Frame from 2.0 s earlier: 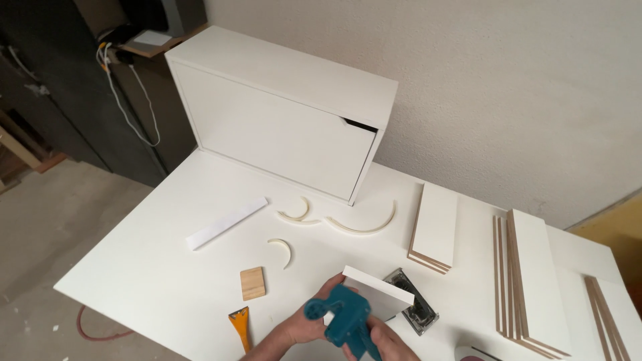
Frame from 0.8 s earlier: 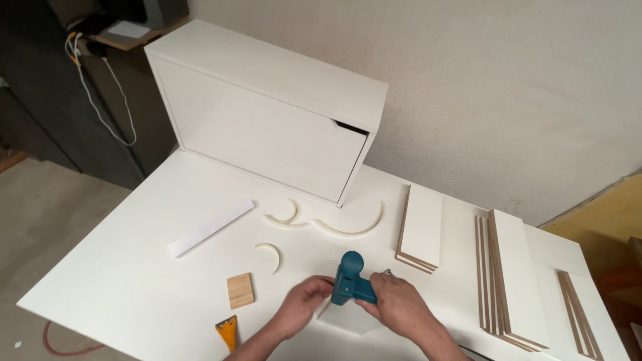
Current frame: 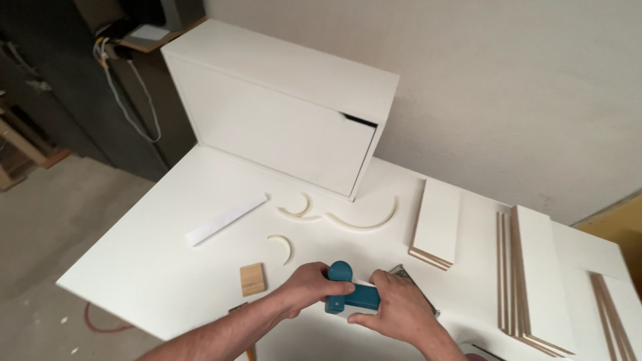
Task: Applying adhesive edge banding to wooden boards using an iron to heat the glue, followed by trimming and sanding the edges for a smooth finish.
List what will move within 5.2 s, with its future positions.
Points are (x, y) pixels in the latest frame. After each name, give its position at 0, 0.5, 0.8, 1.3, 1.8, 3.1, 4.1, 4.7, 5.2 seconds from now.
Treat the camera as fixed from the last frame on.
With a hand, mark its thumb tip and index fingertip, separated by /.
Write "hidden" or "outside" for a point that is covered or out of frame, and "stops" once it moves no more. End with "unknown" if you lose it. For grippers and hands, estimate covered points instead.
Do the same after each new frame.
white laminated board: (353, 312) (353, 302) (352, 305) (354, 302) (352, 304) (366, 327) (141, 273) (239, 277) (342, 348)
teal end cutter with knob: (347, 291) outside outside outside (172, 270) (174, 265) (174, 265) hidden hidden
small teal edge trimmer: hidden hidden hidden hidden hidden hidden (379, 302) (378, 294) outside
orange scraper: (244, 319) (244, 319) (244, 319) (244, 319) (244, 319) (244, 319) (250, 315) (266, 264) (266, 264)
left hand: (351, 287)/(337, 287) outside/(201, 346) outside/(248, 350) (179, 357)/(177, 346) (167, 263)/(158, 279) (393, 317)/(358, 302) (128, 269)/(148, 297) (237, 260)/(245, 262) outside
right hand: (352, 322)/(375, 292) (359, 305)/(377, 292) (359, 306)/(379, 296) (359, 303)/(378, 293) (360, 306)/(371, 293) (412, 337)/(414, 329) (222, 334)/(232, 334) (378, 310)/(389, 295) unknown

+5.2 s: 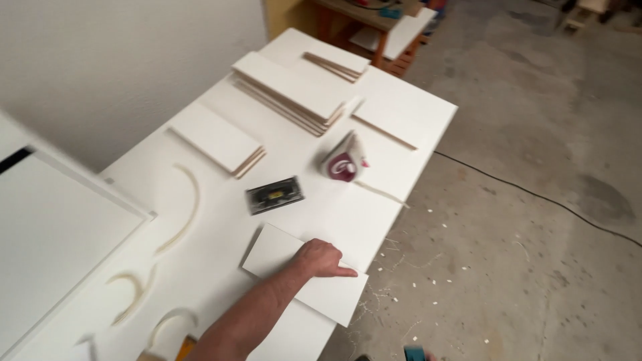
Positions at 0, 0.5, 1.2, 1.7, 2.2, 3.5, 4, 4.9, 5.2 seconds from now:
white laminated board: (304, 275) (323, 273) (317, 277) (316, 274) stops
small teal edge trimmer: (330, 284) outside (357, 341) (365, 318) (398, 310) (376, 308) (378, 299) stops
left hand: (357, 275)/(329, 268) (366, 284)/(353, 262) (356, 288)/(349, 268) (357, 286)/(347, 268) (355, 285)/(349, 265) (356, 283)/(358, 268) stops

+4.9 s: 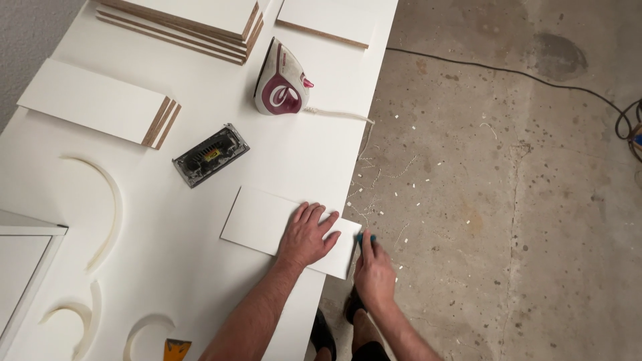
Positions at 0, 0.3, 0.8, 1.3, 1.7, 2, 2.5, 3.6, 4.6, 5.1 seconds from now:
white laminated board: (290, 233) (290, 231) (289, 234) (291, 231) (293, 243) (293, 238) (193, 269) (126, 253) (148, 278) (237, 349)
small teal edge trimmer: (365, 243) (366, 240) (368, 231) (377, 259) (399, 233) (330, 163) (323, 165) stops
white and maroon iron: (281, 84) (281, 84) (281, 84) (281, 84) (281, 84) (281, 84) (275, 78) (281, 125) (289, 49) hidden
left hand: (337, 231)/(336, 213) (338, 230)/(336, 213) (338, 232)/(337, 214) (339, 233)/(336, 213) (334, 288)/(346, 223) (332, 250)/(341, 209) (262, 233)/(200, 185) (226, 225)/(165, 158) (237, 244)/(174, 187) (289, 296)/(219, 274)
right hand: (363, 256)/(368, 232) (364, 256)/(369, 233) (366, 246)/(370, 223) (374, 270)/(382, 251) (399, 234)/(401, 218) (337, 171)/(326, 161) (286, 84)/(290, 73) (271, 89)/(284, 119) (290, 61)/(309, 37) unknown

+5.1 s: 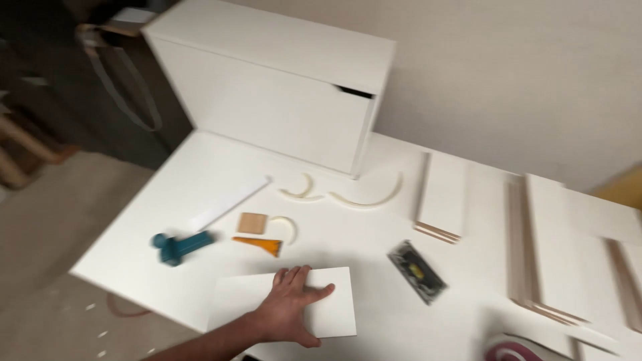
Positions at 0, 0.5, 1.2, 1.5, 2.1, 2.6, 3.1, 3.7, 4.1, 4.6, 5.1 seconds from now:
white laminated board: (283, 304) (150, 313) (268, 298) (326, 332) (334, 330) stops
small wooden block: (252, 223) (252, 223) (364, 326) outside outside outside outside outside outside outside outside
left hand: (316, 348)/(332, 289) (198, 339)/(197, 282) (255, 348)/(303, 334) outside outside stops

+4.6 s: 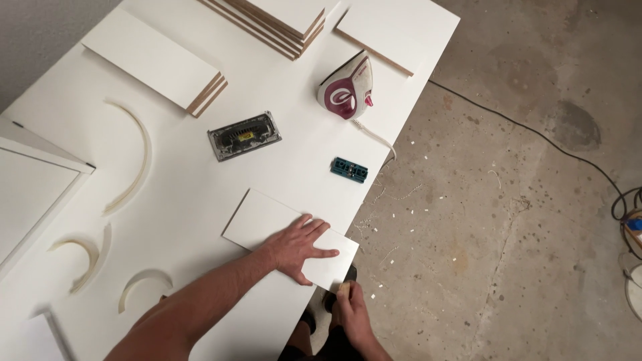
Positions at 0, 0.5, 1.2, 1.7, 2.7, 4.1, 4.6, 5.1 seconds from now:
small wooden block: (343, 290) (343, 292) (341, 293) (339, 299) (349, 285) (351, 270) (351, 286) (354, 276)
left hand: (310, 285)/(338, 252) (311, 285)/(339, 251) (310, 284)/(338, 251) (312, 284)/(338, 250) (320, 280)/(343, 242) stops
right hand: (344, 281)/(342, 283) (340, 291)/(339, 293) (340, 294)/(338, 293) (341, 296)/(337, 298) (349, 282)/(347, 286) (354, 264)/(349, 266) (346, 285)/(344, 284) (351, 275)/(349, 276)

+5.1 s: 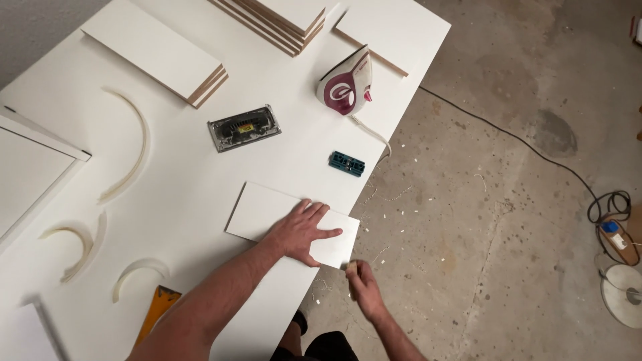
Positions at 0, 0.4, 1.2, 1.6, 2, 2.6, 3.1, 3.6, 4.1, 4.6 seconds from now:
white laminated board: (292, 226) (290, 226) (292, 226) (268, 236) (95, 338) (97, 340) (118, 303) (83, 315) (199, 255) (257, 251)
small teal edge trimmer: (346, 163) (346, 163) (346, 163) (346, 163) (346, 163) (346, 163) (346, 163) (346, 163) (346, 163) (362, 162)
small wooden block: (352, 268) (355, 249) (379, 317) (349, 236) (304, 195) hidden hidden hidden (310, 171) (310, 171)
left hand: (321, 269)/(342, 232) (319, 268)/(341, 231) (322, 276)/(345, 227) (333, 251)/(319, 194) (237, 267)/(101, 245) (220, 289)/(25, 304) (194, 313)/(34, 254) outside/(54, 279) (140, 209)/(147, 251) (297, 218)/(270, 228)
right hand: (349, 267)/(346, 268) (353, 244)/(353, 245) (381, 299)/(369, 304) (344, 240)/(356, 225) (294, 192)/(295, 165) (228, 252)/(233, 234) (240, 271)/(239, 206) (191, 290)/(168, 252) (243, 280)/(239, 263) (328, 164)/(330, 149)

